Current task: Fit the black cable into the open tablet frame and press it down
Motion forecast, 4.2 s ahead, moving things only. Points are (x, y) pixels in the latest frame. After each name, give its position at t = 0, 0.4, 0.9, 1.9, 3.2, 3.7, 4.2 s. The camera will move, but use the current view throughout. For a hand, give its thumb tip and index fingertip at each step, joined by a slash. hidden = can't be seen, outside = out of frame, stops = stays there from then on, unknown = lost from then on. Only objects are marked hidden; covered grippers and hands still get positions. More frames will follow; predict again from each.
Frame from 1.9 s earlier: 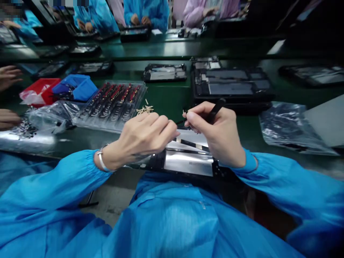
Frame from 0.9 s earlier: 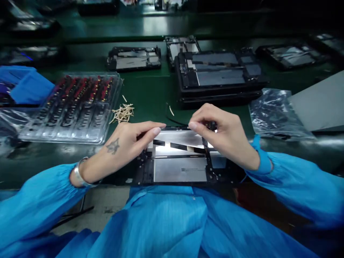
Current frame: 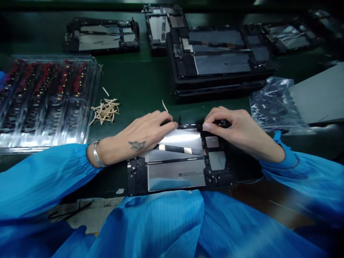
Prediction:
black tweezers: (222, 123) (219, 130) (215, 129) (216, 129) (212, 130) (206, 151) (196, 189)
left hand: (166, 131)/(175, 128) (162, 117)/(170, 117) (161, 133)/(171, 131) (166, 139)/(169, 135) (166, 137)/(181, 132) (181, 126)/(181, 126) (193, 122)/(185, 121)
right hand: (202, 126)/(205, 131) (202, 132)/(203, 136) (201, 131)/(203, 135) (200, 131)/(203, 136) (201, 130)/(204, 133) (230, 215)/(171, 191) (179, 203)/(162, 197)

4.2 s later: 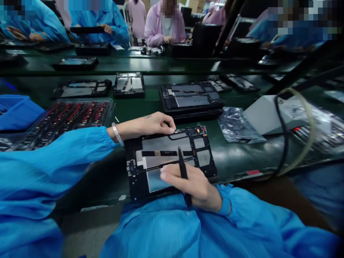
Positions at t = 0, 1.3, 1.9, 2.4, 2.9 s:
open black tablet frame: (169, 162) (193, 133) (212, 95) (179, 163) (172, 161)
black tweezers: (184, 174) (235, 139) (263, 133) (198, 173) (188, 177)
left hand: (178, 132)/(174, 134) (166, 118)/(157, 134) (172, 122)/(165, 123) (139, 136)/(137, 137) (145, 155)/(138, 138)
right hand: (173, 191)/(160, 179) (216, 131)/(210, 119) (230, 126)/(230, 108) (190, 183)/(175, 176) (175, 190)/(166, 182)

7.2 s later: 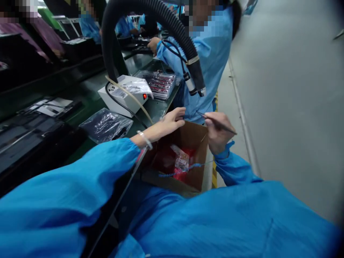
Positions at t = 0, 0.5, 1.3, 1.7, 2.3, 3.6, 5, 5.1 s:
black tweezers: (217, 123) (213, 103) outside outside outside (7, 210) outside outside
left hand: (184, 122)/(189, 109) (157, 141)/(162, 118) outside/(18, 249) outside/(18, 254) outside outside outside outside
right hand: (206, 118)/(206, 114) (219, 104)/(205, 106) outside outside outside outside/(5, 222) outside outside

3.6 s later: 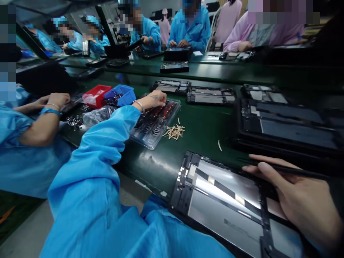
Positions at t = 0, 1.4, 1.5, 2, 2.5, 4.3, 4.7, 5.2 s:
thin black flex cable: hidden hidden hidden (223, 142) (230, 142) (209, 184) (240, 171) (227, 155)
black tweezers: (288, 171) (242, 163) (239, 162) (246, 157) (264, 150) (284, 193) (302, 187) (263, 172)
left hand: (163, 106)/(164, 104) (221, 155)/(217, 153) (221, 154)/(212, 154) (178, 128)/(185, 125) (230, 151)/(214, 155) (143, 192)/(153, 187) (236, 167)/(213, 172) (231, 156)/(214, 161)
right hand: (257, 160)/(250, 157) (225, 155)/(221, 164) (223, 156)/(220, 164) (224, 153)/(220, 158) (236, 146)/(229, 138) (235, 177)/(232, 180) (249, 169)/(247, 179) (234, 164)/(227, 165)

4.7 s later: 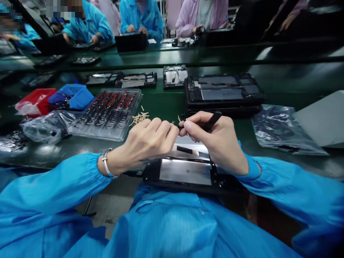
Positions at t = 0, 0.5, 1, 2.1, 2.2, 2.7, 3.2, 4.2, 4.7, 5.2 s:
thin black flex cable: (180, 128) (173, 120) (168, 119) (194, 138) (195, 138) (195, 138) (196, 138) stops
black tweezers: (210, 123) (196, 124) (193, 125) (219, 135) (218, 136) (218, 136) (219, 137) (217, 139) (216, 138) hidden
left hand: (177, 126)/(165, 137) (174, 120)/(166, 128) (171, 125)/(168, 132) (177, 141)/(182, 138) (176, 142)/(182, 139) (178, 143)/(184, 141) (180, 139)/(184, 139) (178, 141)/(188, 139) (187, 139)/(198, 138) (195, 132)/(191, 136)
right hand: (183, 123)/(184, 131) (176, 125)/(176, 128) (173, 128)/(178, 133) (210, 137)/(212, 141) (210, 138)/(212, 142) (212, 137)/(211, 142) (210, 138)/(211, 143) (210, 138)/(212, 142) (211, 135)/(210, 139) (210, 196)/(177, 167)

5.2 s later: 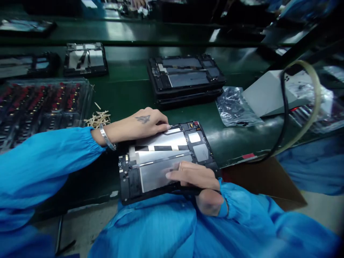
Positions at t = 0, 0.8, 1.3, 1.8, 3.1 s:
open black tablet frame: (168, 159) (172, 152) (230, 91) (185, 128) (170, 164)
thin black flex cable: (173, 132) (171, 105) hidden hidden (175, 132)
black tweezers: hidden hidden (291, 132) (239, 124) hidden
left hand: (170, 127)/(166, 131) (164, 110)/(164, 99) (155, 119)/(139, 126) (149, 111)/(142, 129) (123, 129)/(122, 131)
right hand: (200, 207)/(159, 176) (214, 152)/(200, 153) (251, 111)/(240, 112) (212, 119)/(205, 108) (189, 181)/(175, 174)

